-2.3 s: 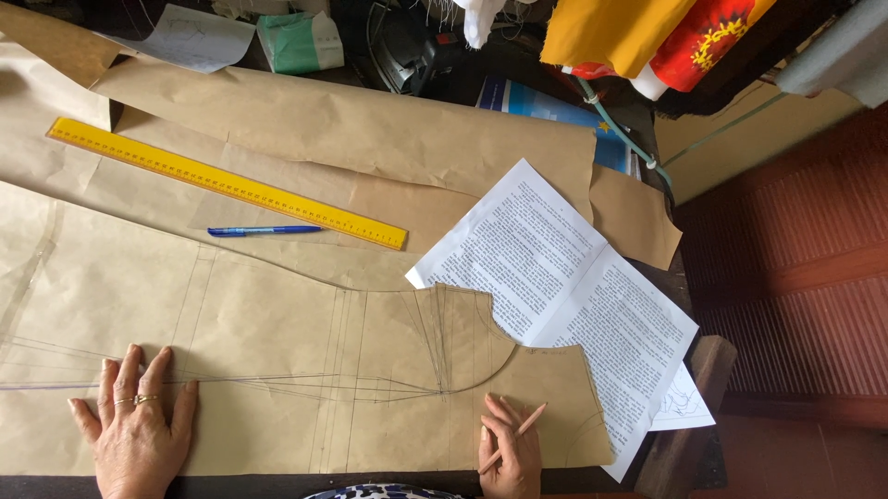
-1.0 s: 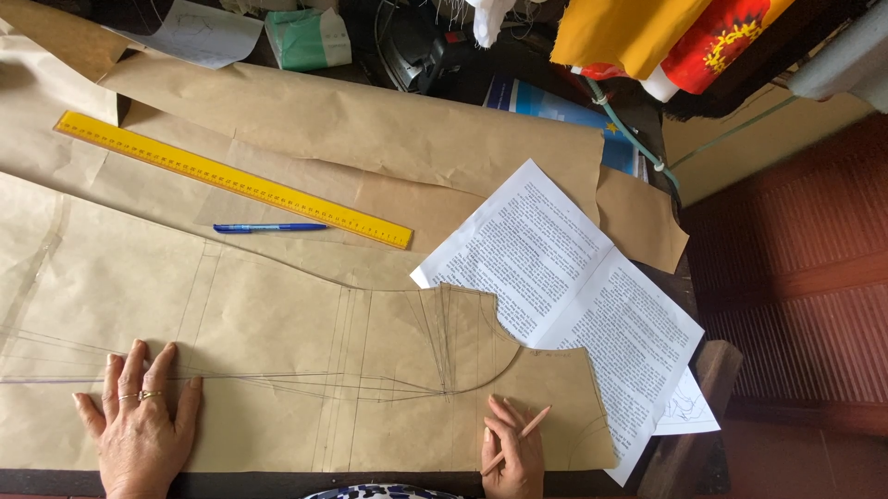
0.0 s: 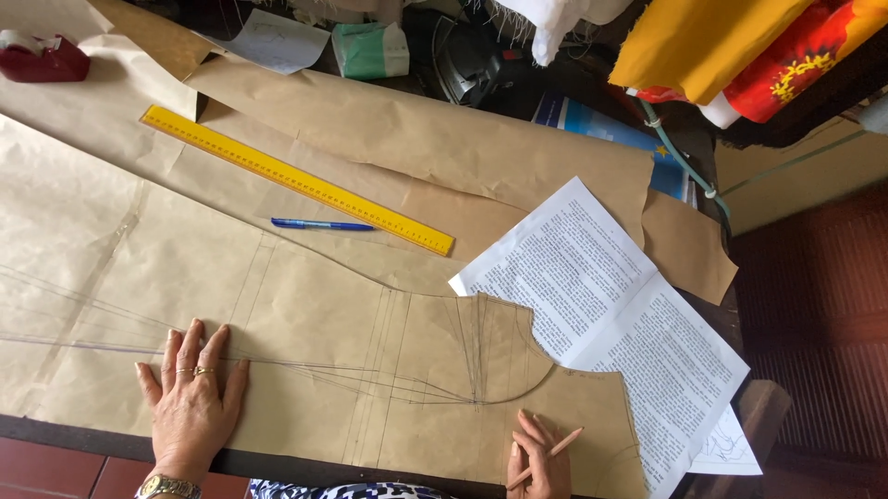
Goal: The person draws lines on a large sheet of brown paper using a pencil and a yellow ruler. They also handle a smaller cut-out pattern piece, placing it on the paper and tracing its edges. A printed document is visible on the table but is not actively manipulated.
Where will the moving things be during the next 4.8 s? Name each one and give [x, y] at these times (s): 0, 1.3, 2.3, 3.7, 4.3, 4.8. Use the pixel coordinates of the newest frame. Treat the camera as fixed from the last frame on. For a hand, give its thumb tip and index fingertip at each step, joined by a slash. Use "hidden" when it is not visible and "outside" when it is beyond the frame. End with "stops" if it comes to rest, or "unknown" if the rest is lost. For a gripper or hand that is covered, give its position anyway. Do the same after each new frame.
wooden pencil: [545, 457] [545, 458] [543, 458] [408, 352] [414, 347] [429, 341]
right hand: [517, 447]/[515, 438] [517, 447]/[513, 438] [515, 446]/[512, 436] [371, 367]/[381, 329] [381, 364]/[386, 335] [395, 357]/[403, 327]

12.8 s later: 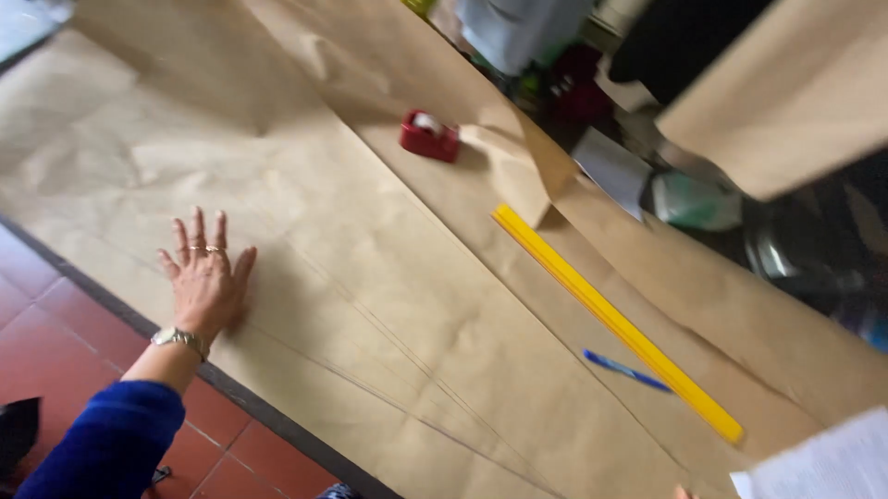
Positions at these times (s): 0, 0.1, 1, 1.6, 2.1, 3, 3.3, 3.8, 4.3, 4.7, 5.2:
wooden pencil: hidden hidden outside outside outside [730, 465] stops
left hand: [254, 253]/[220, 217] [323, 297]/[308, 257] outside outside outside outside stops

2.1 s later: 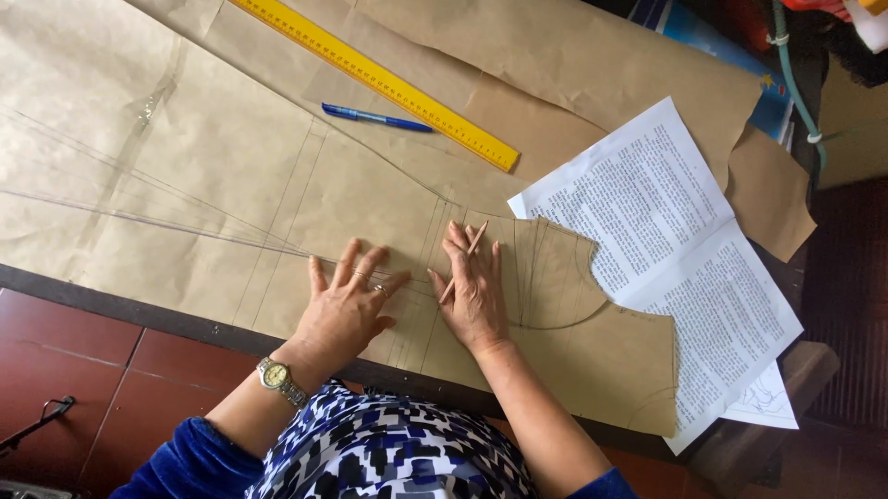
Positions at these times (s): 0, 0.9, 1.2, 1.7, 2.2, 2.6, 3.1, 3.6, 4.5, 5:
wooden pencil: [463, 262] [507, 189] stops
left hand: [388, 327]/[407, 278] [404, 355]/[416, 284] stops
right hand: [427, 273]/[442, 245] [480, 223]/[487, 211] stops

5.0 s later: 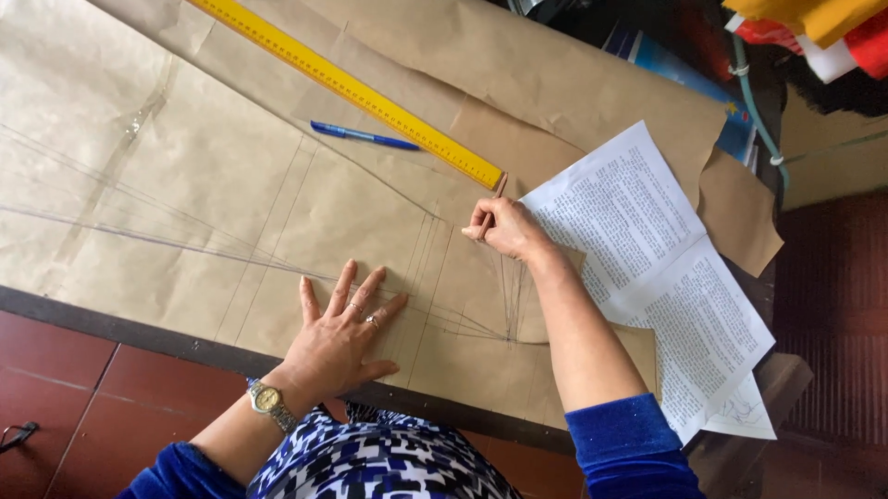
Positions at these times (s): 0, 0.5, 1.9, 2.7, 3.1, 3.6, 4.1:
wooden pencil: [491, 209] [491, 208] [490, 211] [467, 267] [507, 307] stops
right hand: [465, 237]/[471, 232] [467, 237]/[471, 231] [463, 234]/[475, 234] [434, 276]/[448, 242] [471, 308]/[492, 274] [475, 312]/[486, 284] [477, 314]/[486, 286]

